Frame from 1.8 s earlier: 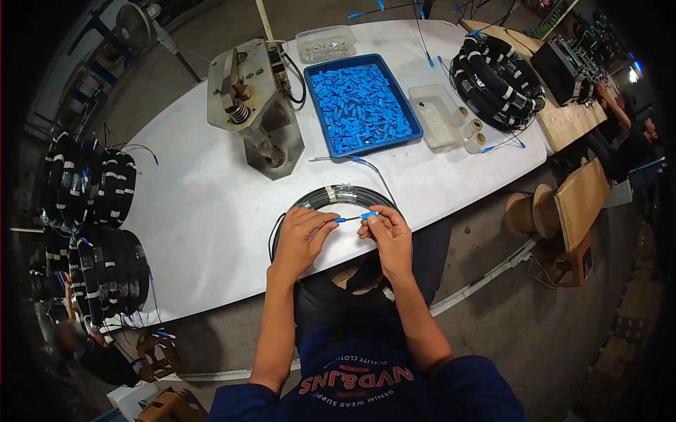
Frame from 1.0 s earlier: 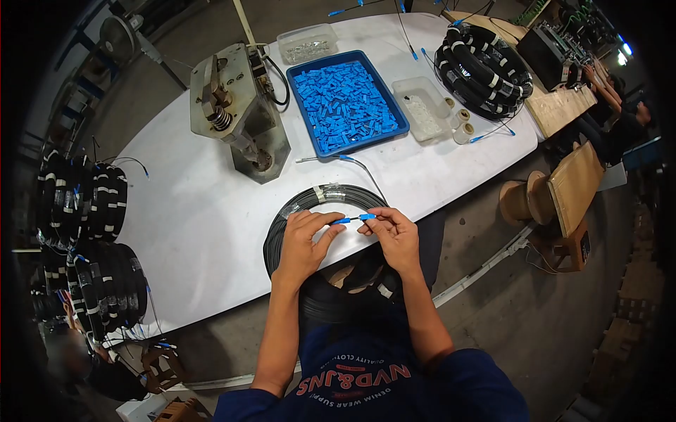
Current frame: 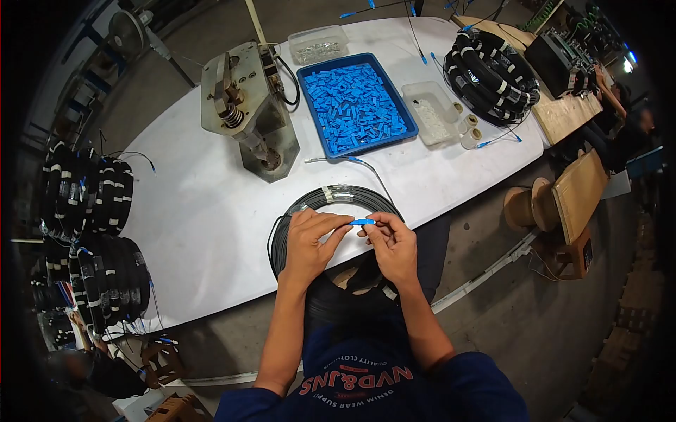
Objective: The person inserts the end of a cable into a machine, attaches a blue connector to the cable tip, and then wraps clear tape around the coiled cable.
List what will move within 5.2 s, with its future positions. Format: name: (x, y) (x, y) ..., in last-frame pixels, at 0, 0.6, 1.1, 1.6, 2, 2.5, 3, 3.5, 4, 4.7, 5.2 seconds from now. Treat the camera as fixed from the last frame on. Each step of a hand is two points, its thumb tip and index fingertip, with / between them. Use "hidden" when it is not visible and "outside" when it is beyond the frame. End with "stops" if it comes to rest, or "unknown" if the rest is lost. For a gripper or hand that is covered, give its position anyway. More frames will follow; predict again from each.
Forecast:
coiled black cable: (338, 250) (338, 251) (339, 251) (340, 249) (339, 249) (337, 249) (352, 239) (402, 200) (410, 191) (419, 178) (418, 177)
blue connector: (364, 222) (364, 221) (363, 224) (363, 224) (361, 223) (346, 192) (375, 179) (426, 157) (434, 152) (425, 144) (425, 148)
left hand: (348, 228)/(349, 220) (346, 229)/(343, 219) (348, 233)/(345, 224) (348, 231)/(347, 223) (352, 228)/(353, 221) (338, 200)/(339, 192) (365, 187)/(367, 179) (415, 160)/(416, 154) (427, 157)/(428, 152) (423, 146)/(423, 147) (422, 153)/(421, 149)
right hand: (367, 227)/(367, 219) (368, 225)/(365, 218) (366, 226)/(364, 219) (365, 226)/(363, 220) (359, 231)/(359, 220) (361, 213)/(385, 187) (387, 202)/(390, 180) (429, 184)/(432, 161) (430, 179)/(435, 160) (444, 162)/(447, 154) (447, 127)/(441, 125)

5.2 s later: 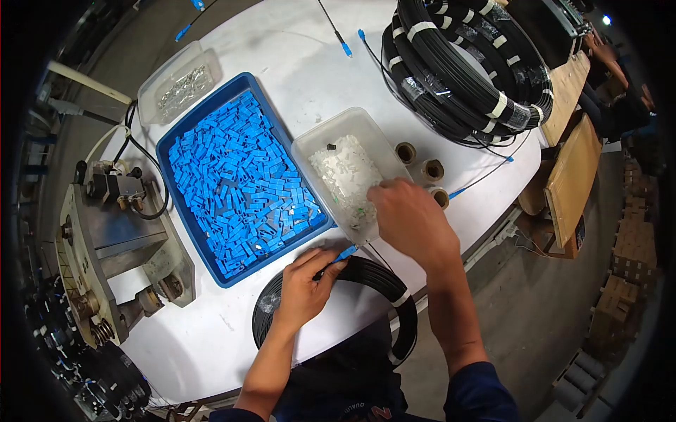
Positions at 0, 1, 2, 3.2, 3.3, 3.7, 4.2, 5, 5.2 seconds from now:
coiled black cable: (334, 319) (333, 318) (332, 322) (325, 332) (325, 332) (325, 334) (326, 336) (330, 342) (322, 347)
blue connector: (348, 252) (348, 250) (344, 252) (324, 244) (324, 243) (326, 246) (329, 247) (293, 263) (260, 281)
left hand: (341, 265)/(339, 256) (340, 265)/(340, 256) (338, 265)/(339, 256) (323, 260)/(328, 267) (324, 261)/(328, 267) (326, 264)/(328, 267) (329, 266)/(330, 269) (296, 279)/(307, 274) (269, 297)/(282, 292)
right hand: (385, 205)/(374, 201) (374, 215)/(367, 213) (364, 252)/(358, 246) (324, 254)/(330, 233) (325, 254)/(331, 233) (326, 256)/(332, 236) (328, 259)/(335, 240) (357, 289)/(385, 260) (349, 294)/(373, 270)

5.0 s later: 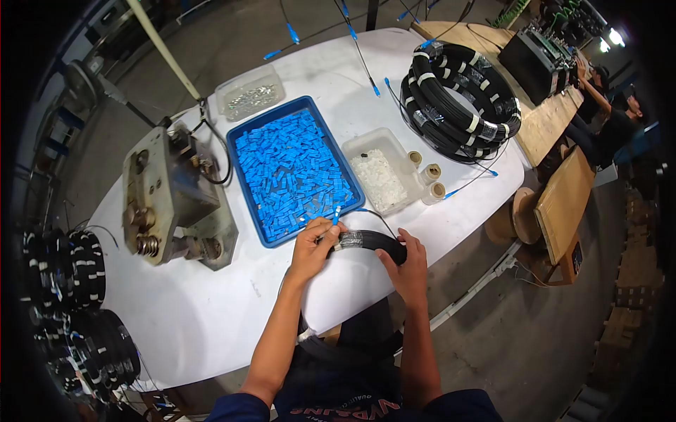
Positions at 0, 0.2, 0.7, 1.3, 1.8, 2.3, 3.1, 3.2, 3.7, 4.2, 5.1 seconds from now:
coiled black cable: (354, 295) (344, 307) (309, 339) (278, 336) (279, 342) (261, 334) (253, 342) stops
blue connector: (336, 218) (308, 230) hidden hidden hidden hidden hidden hidden hidden hidden hidden
left hand: (338, 227)/(343, 232) (314, 242)/(322, 245) (272, 321)/(248, 304) (234, 315)/(199, 297) (238, 320)/(200, 308) (225, 310)/(209, 293) (201, 305)/(198, 302) (204, 303)/(200, 297) (202, 287)/(200, 275) stops
right hand: (379, 253)/(400, 232) (370, 262)/(390, 241) (321, 292)/(335, 272) (285, 289)/(292, 263) (301, 299)/(304, 274) (244, 278)/(261, 252) (255, 270)/(262, 264) (257, 271)/(264, 265) (257, 273)/(261, 265) (231, 281)/(226, 270) (231, 272)/(232, 267)

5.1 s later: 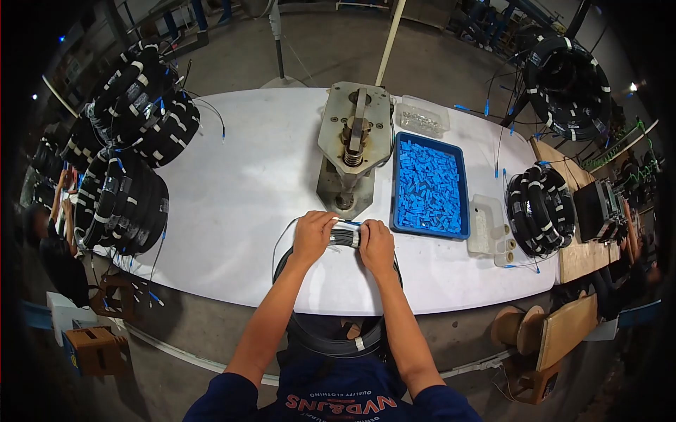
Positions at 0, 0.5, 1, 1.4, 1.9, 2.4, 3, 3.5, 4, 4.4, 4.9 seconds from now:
left hand: (334, 220)/(335, 216) (333, 210)/(333, 206) (335, 204)/(334, 200) stops
right hand: (363, 226)/(365, 223) (359, 210)/(360, 209) stops

